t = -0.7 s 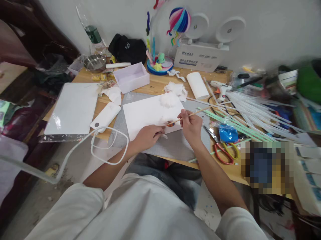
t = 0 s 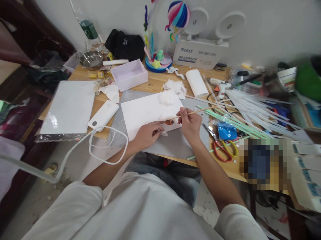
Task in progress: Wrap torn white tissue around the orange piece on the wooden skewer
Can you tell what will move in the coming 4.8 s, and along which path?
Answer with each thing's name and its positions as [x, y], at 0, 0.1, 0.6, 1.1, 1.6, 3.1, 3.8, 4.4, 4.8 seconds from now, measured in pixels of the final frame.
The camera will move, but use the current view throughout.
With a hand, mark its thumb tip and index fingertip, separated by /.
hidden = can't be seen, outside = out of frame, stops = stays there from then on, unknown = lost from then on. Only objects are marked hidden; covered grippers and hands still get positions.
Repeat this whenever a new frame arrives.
wooden skewer with orange piece: [185, 115] [185, 115] [186, 116] [188, 119] [186, 119] [197, 108] [189, 112] stops
left hand: [160, 132]/[163, 133] [160, 132]/[164, 133] [164, 129]/[169, 129] [166, 121]/[167, 122] [165, 120]/[167, 120] [167, 85]/[169, 86] [161, 108]/[159, 109] [166, 127]/[172, 127] [164, 125]/[168, 125]
right hand: [182, 107]/[176, 117] [182, 107]/[176, 117] [183, 108]/[177, 117] [185, 112]/[179, 122] [177, 112]/[176, 123] [210, 98]/[194, 109] [187, 104]/[181, 116] stops

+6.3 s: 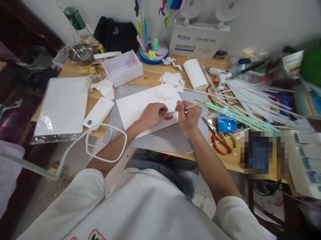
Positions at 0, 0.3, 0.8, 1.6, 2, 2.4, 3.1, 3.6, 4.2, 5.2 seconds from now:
wooden skewer with orange piece: [186, 108] [184, 108] [180, 107] [193, 106] [195, 104] [194, 104] [192, 104] [194, 105] [192, 104] [190, 110]
small torn white tissue strip: hidden hidden hidden hidden hidden hidden [161, 70] [167, 129] hidden hidden
left hand: [163, 112]/[167, 114] [163, 112]/[167, 113] [163, 109]/[167, 110] [158, 81]/[161, 82] [163, 76]/[167, 76] [164, 80]/[165, 78] [158, 69]/[161, 70] [164, 126]/[167, 128] [163, 120]/[169, 123] [167, 113]/[169, 115]
right hand: [179, 101]/[177, 113] [176, 102]/[176, 114] [171, 101]/[175, 113] [206, 89]/[192, 104] [208, 90]/[193, 104] [204, 90]/[190, 104] [203, 91]/[189, 105] [196, 94]/[185, 109] [189, 95]/[182, 108] [193, 100]/[184, 111]

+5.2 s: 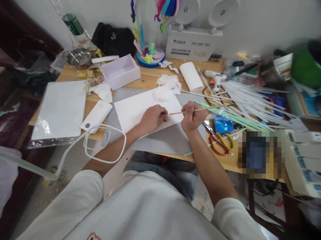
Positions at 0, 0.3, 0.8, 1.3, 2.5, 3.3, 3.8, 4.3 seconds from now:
wooden skewer with orange piece: [187, 112] [184, 111] [180, 109] [190, 109] [186, 109] [184, 110] [184, 110] [182, 112]
left hand: [164, 115]/[167, 117] [164, 115]/[167, 117] [163, 115]/[167, 115] [163, 114]/[167, 114] [168, 74]/[168, 77] [162, 123]/[167, 122] [164, 116]/[165, 118] [163, 116]/[165, 118]
right hand: [189, 102]/[181, 113] [177, 104]/[176, 115] [173, 103]/[175, 114] [197, 96]/[185, 109] [183, 101]/[177, 114] [179, 102]/[175, 113] [180, 102]/[175, 113] [176, 106]/[175, 117]

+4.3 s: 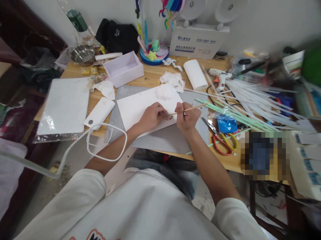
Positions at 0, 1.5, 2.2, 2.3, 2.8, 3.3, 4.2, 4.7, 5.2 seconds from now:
left hand: [166, 114]/[168, 116] [166, 114]/[167, 113] [170, 116]/[168, 112] [171, 116]/[169, 112] [169, 113]/[168, 112] [166, 113]/[168, 112] [165, 79]/[165, 82] [167, 75]/[169, 79] [161, 76]/[161, 78]
right hand: [179, 104]/[178, 115] [185, 98]/[179, 111] [183, 100]/[179, 111] [182, 100]/[179, 111] [184, 100]/[180, 110] [186, 99]/[180, 109] [191, 98]/[182, 109] stops

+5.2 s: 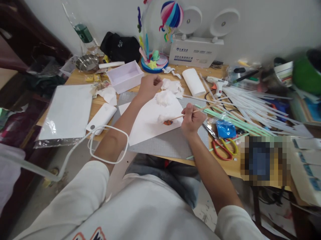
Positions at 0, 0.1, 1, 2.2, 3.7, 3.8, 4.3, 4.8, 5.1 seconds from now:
left hand: [160, 84]/[161, 85] [158, 85]/[158, 86] [167, 124]/[171, 126] [168, 120]/[170, 121] [169, 118]/[170, 121] [170, 118]/[171, 120] [169, 118]/[172, 119] [168, 116]/[173, 118] [166, 115]/[172, 115]
right hand: [189, 104]/[181, 114] [189, 104]/[181, 114] [188, 104]/[181, 114] [188, 103]/[181, 114] [184, 107]/[180, 117] [183, 107]/[180, 117] [183, 107]/[180, 118] [178, 105]/[177, 117] [198, 102]/[186, 113]

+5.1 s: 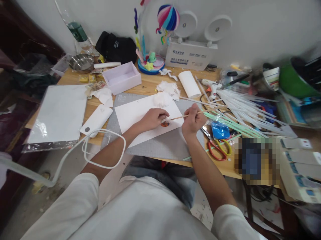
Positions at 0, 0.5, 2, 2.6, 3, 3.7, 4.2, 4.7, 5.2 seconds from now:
left hand: [164, 117]/[169, 117] [157, 84]/[157, 86] [156, 84]/[157, 85] [157, 87]/[159, 88] [158, 84]/[157, 87] [158, 85]/[158, 85] [163, 131]/[165, 133] [161, 128]/[165, 128] [161, 125]/[165, 125]
right hand: [194, 104]/[183, 115] [194, 104]/[183, 114] [190, 104]/[180, 115] [190, 103]/[180, 114] [189, 104]/[180, 115] [190, 105]/[180, 115] [183, 107]/[177, 118] stops

